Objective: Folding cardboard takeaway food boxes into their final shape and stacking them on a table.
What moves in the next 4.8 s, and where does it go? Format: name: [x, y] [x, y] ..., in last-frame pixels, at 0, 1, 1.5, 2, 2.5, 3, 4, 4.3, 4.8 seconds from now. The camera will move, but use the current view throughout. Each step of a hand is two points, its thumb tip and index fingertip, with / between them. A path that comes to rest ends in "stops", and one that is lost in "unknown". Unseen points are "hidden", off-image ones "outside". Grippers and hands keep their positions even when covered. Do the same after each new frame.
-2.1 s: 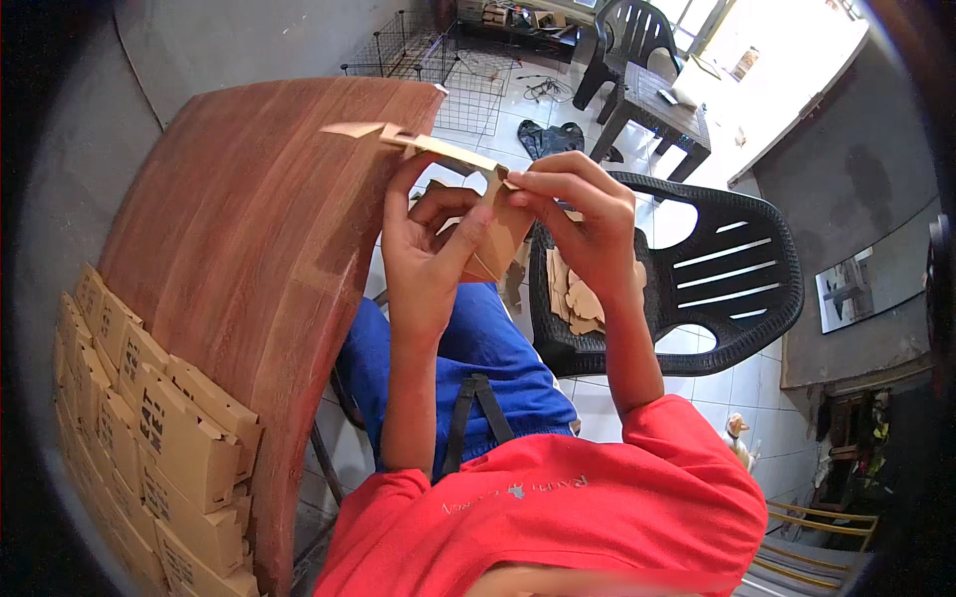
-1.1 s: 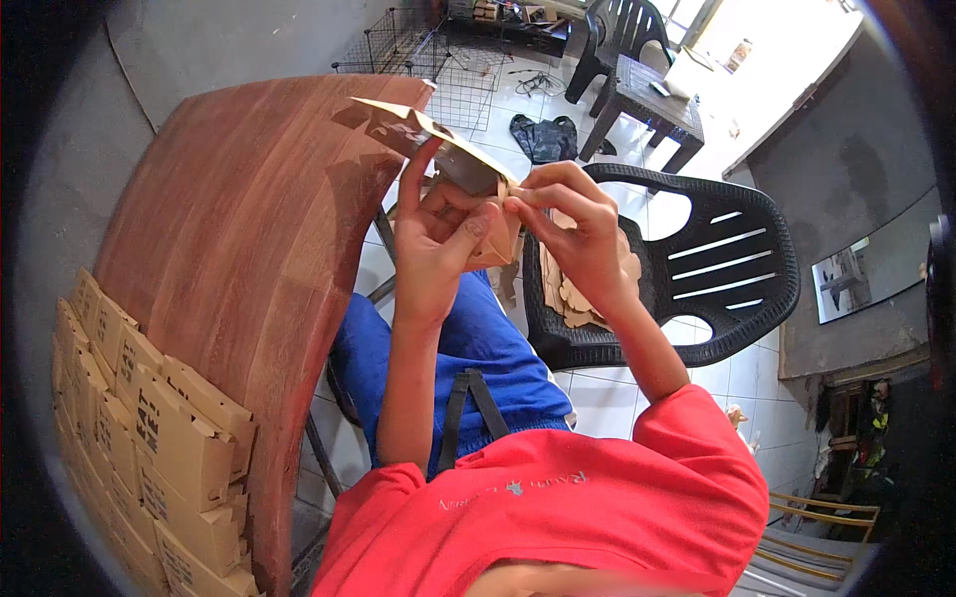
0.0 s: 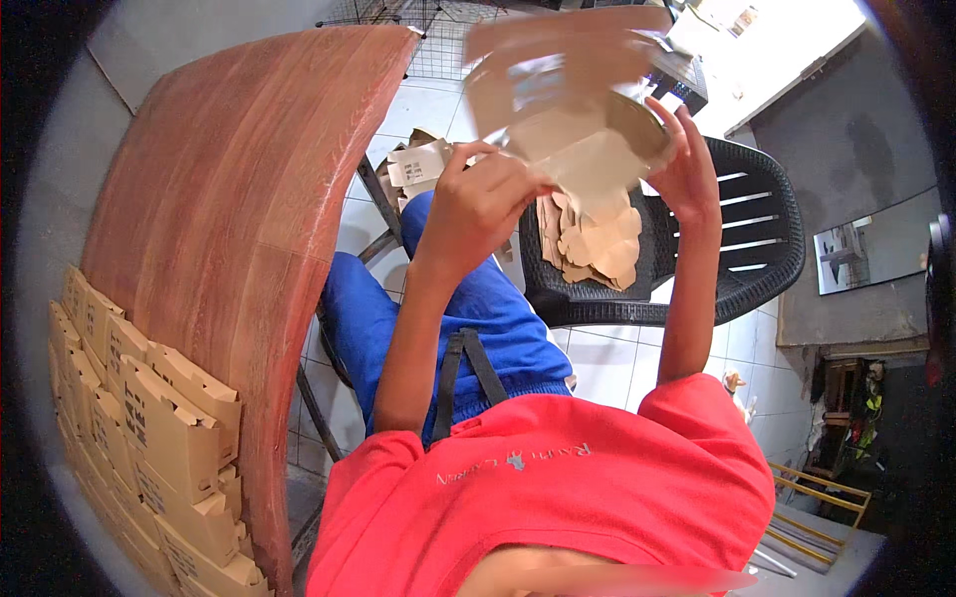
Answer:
brown cardboard takeaway box printed EAT ME!: [571, 112] [456, 181] [469, 222] [466, 217] [459, 205] [466, 193] [467, 177] [469, 184] [478, 221]
left hand: [540, 203]/[547, 183] [538, 198]/[531, 190] [496, 174]/[473, 166] [473, 165]/[441, 161] [463, 157]/[434, 156] [443, 144]/[423, 145] [482, 155]/[435, 110] stops
right hand: [673, 120]/[645, 113] [550, 169]/[546, 145] [527, 191]/[520, 170] [518, 193]/[492, 165] [509, 186]/[491, 168] [471, 195]/[460, 148] [504, 170]/[504, 156] [499, 155]/[503, 145] [494, 186]/[473, 136]

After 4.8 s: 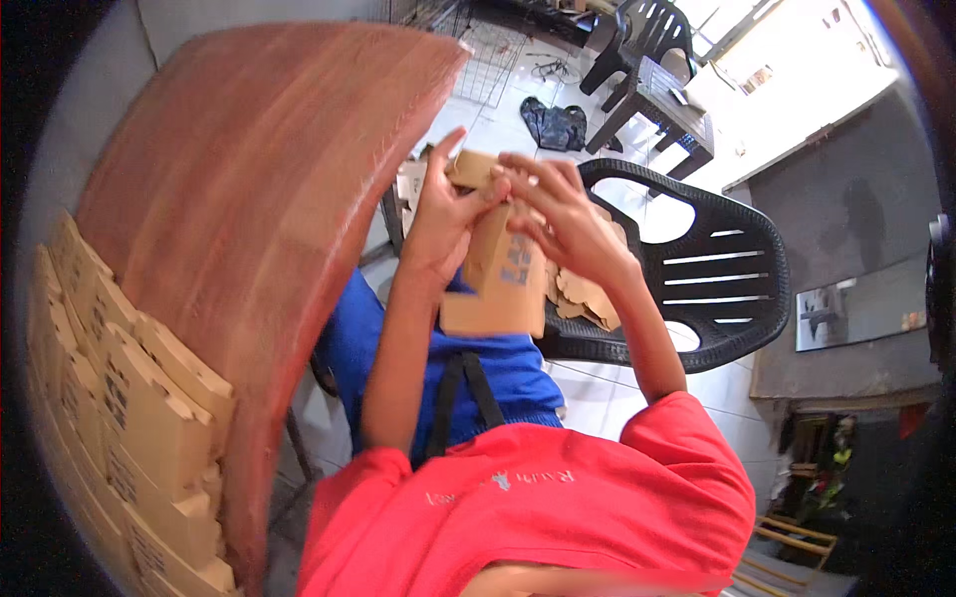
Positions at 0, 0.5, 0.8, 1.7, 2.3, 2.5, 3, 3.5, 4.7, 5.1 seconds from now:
brown cardboard takeaway box printed EAT ME!: [499, 254] [506, 239] [538, 214] [568, 220] [554, 263] [563, 244] [544, 238] [539, 241] [531, 241] [494, 258]
left hand: [508, 191]/[466, 134] [474, 183]/[460, 155] [471, 186]/[473, 172] [578, 238]/[540, 182] [512, 214]/[545, 201] [541, 218]/[551, 209] [522, 198]/[530, 195] [547, 220]/[538, 210] [540, 222]/[536, 202] [541, 229]/[540, 210]
right hand: [518, 222]/[507, 172] [567, 259]/[557, 244] [617, 241]/[613, 221] [598, 230]/[594, 218] [593, 230]/[597, 217] [584, 221]/[589, 215] [564, 220]/[567, 216] [563, 226]/[567, 222] [551, 240]/[575, 211] [560, 238]/[563, 218]

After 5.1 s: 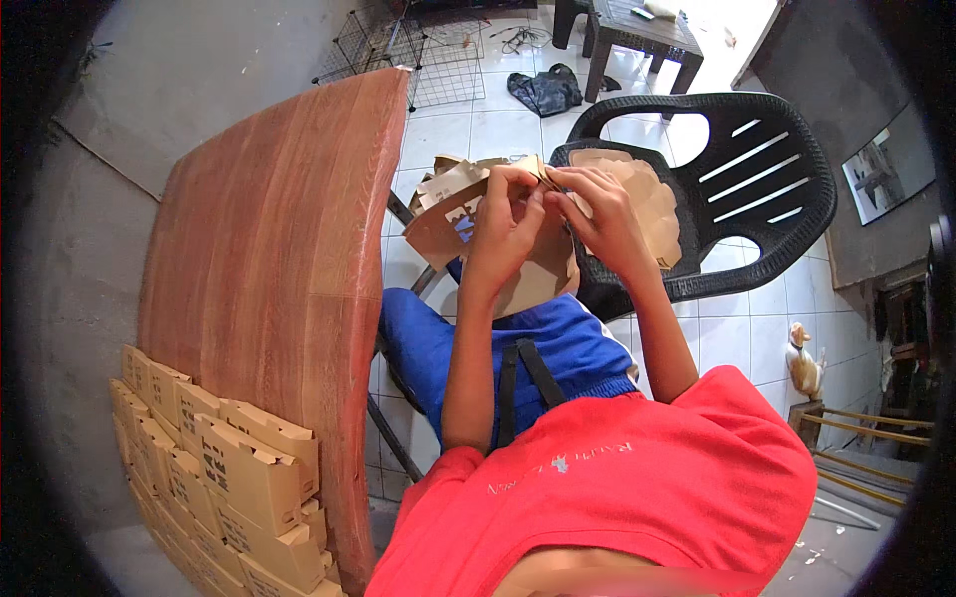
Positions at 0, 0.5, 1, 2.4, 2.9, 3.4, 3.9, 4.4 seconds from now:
brown cardboard takeaway box printed EAT ME!: [508, 239] [585, 217] [544, 189] [582, 206] [571, 209] [553, 204] [551, 209] [545, 208]
left hand: [541, 195]/[532, 178] [561, 185]/[549, 159] [522, 183]/[524, 169] [557, 190]/[545, 176] [549, 194]/[519, 157] [530, 183]/[497, 148] [539, 185]/[504, 150] [540, 191]/[525, 157]
right hand: [561, 196]/[557, 176] [635, 159]/[643, 168] [597, 169]/[583, 181] [571, 202]/[575, 193] [563, 192]/[566, 188] [574, 178]/[581, 175] [549, 186]/[552, 181] [556, 182]/[556, 187]

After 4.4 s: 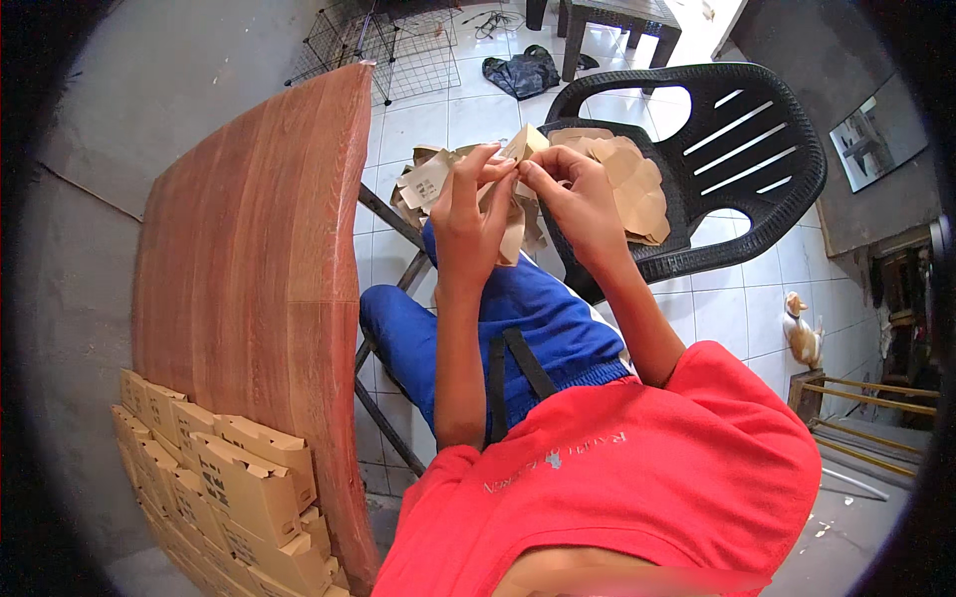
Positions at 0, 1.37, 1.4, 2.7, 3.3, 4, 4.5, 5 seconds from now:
brown cardboard takeaway box printed EAT ME!: [515, 194] [513, 189] [513, 189] [531, 200] [539, 203] [542, 196] [551, 191] [543, 186]
left hand: [510, 177]/[489, 143] [485, 161]/[420, 152] [485, 161]/[419, 152] [495, 173]/[423, 131] [495, 186]/[419, 122] [479, 191]/[405, 125] [466, 195]/[385, 133] [462, 179]/[380, 133]
right hand: [526, 166]/[526, 171] [523, 157]/[516, 160] [524, 158]/[519, 159] [515, 177]/[510, 172] [509, 190]/[506, 180] [497, 200]/[489, 183] [483, 207]/[479, 188] [471, 194]/[468, 171]

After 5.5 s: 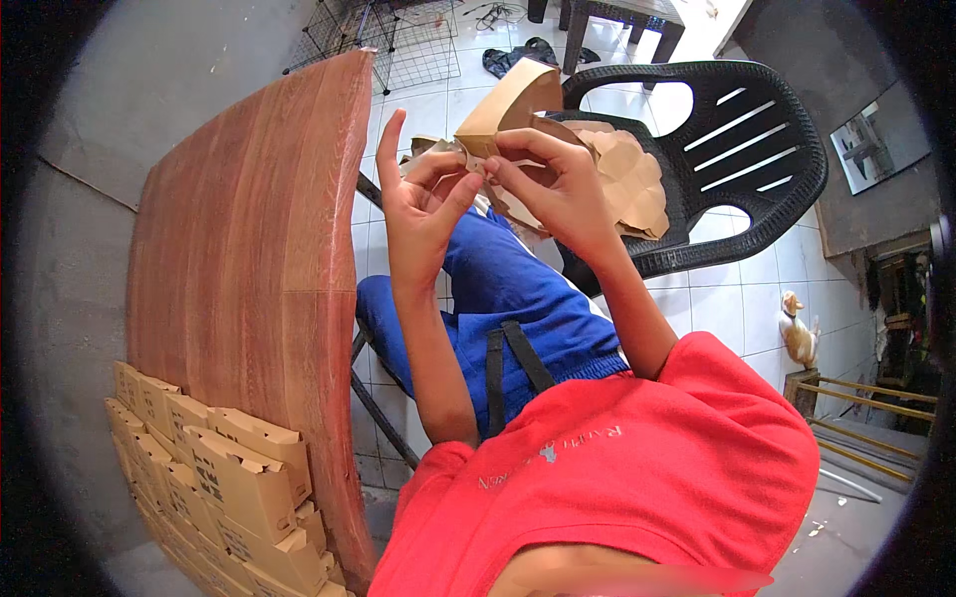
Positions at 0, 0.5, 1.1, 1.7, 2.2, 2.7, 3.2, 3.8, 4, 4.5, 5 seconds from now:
brown cardboard takeaway box printed EAT ME!: [515, 146] [506, 161] [515, 175] [515, 182] [492, 181] [511, 189] [521, 184] [527, 177] [528, 181] [529, 177] [538, 188]
left hand: [481, 175]/[398, 115] [481, 169]/[398, 117] [482, 174]/[397, 117] [482, 175]/[397, 113] [472, 164]/[385, 123] [471, 164]/[381, 127] [473, 162]/[375, 126] [476, 162]/[360, 129] [475, 162]/[362, 128] [480, 165]/[369, 123] [484, 167]/[373, 120]
right hand: [491, 167]/[490, 146] [499, 172]/[492, 161] [496, 177]/[497, 164] [492, 178]/[496, 166] [505, 155]/[505, 144] [495, 168]/[495, 162] [490, 175]/[494, 166] [490, 174]/[495, 165] [491, 175]/[491, 165] [504, 163]/[497, 153] [505, 168]/[494, 158]

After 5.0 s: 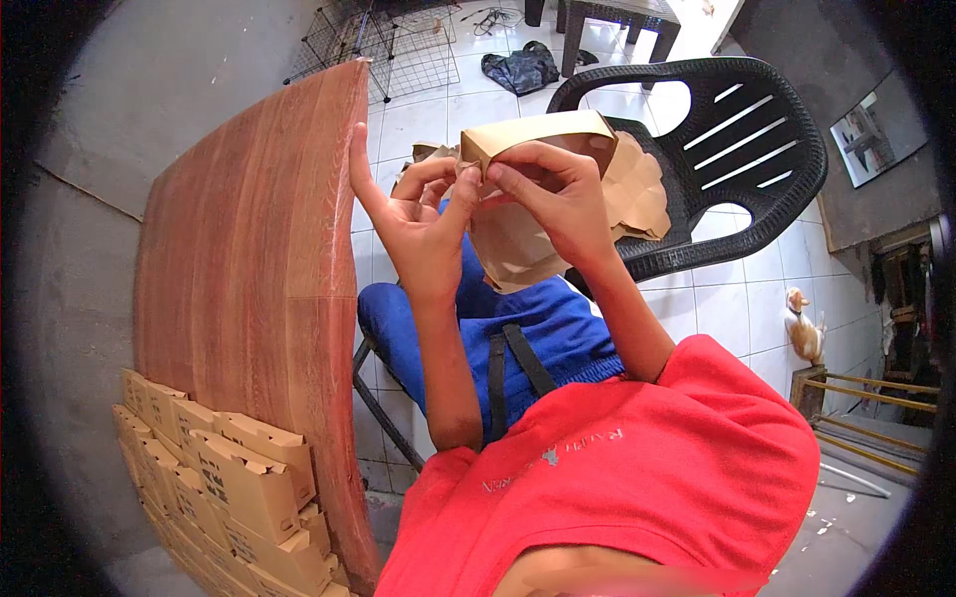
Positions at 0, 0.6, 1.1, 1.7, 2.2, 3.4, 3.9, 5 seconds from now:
brown cardboard takeaway box printed EAT ME!: [529, 191] [531, 178] [555, 174] [559, 173] [518, 179] [448, 165] [454, 162] [492, 161]
left hand: [474, 173]/[365, 131] [470, 190]/[372, 125] [459, 188]/[377, 124] [464, 188]/[360, 140] [434, 188]/[335, 155] [403, 177]/[316, 183] [397, 180]/[315, 200] [425, 172]/[330, 166]
right hand: [496, 173]/[485, 163] [483, 193]/[479, 177] [479, 196]/[472, 177] [494, 193]/[485, 173] [456, 192]/[443, 172] [420, 176]/[425, 173] [419, 178]/[427, 179] [442, 174]/[445, 173]

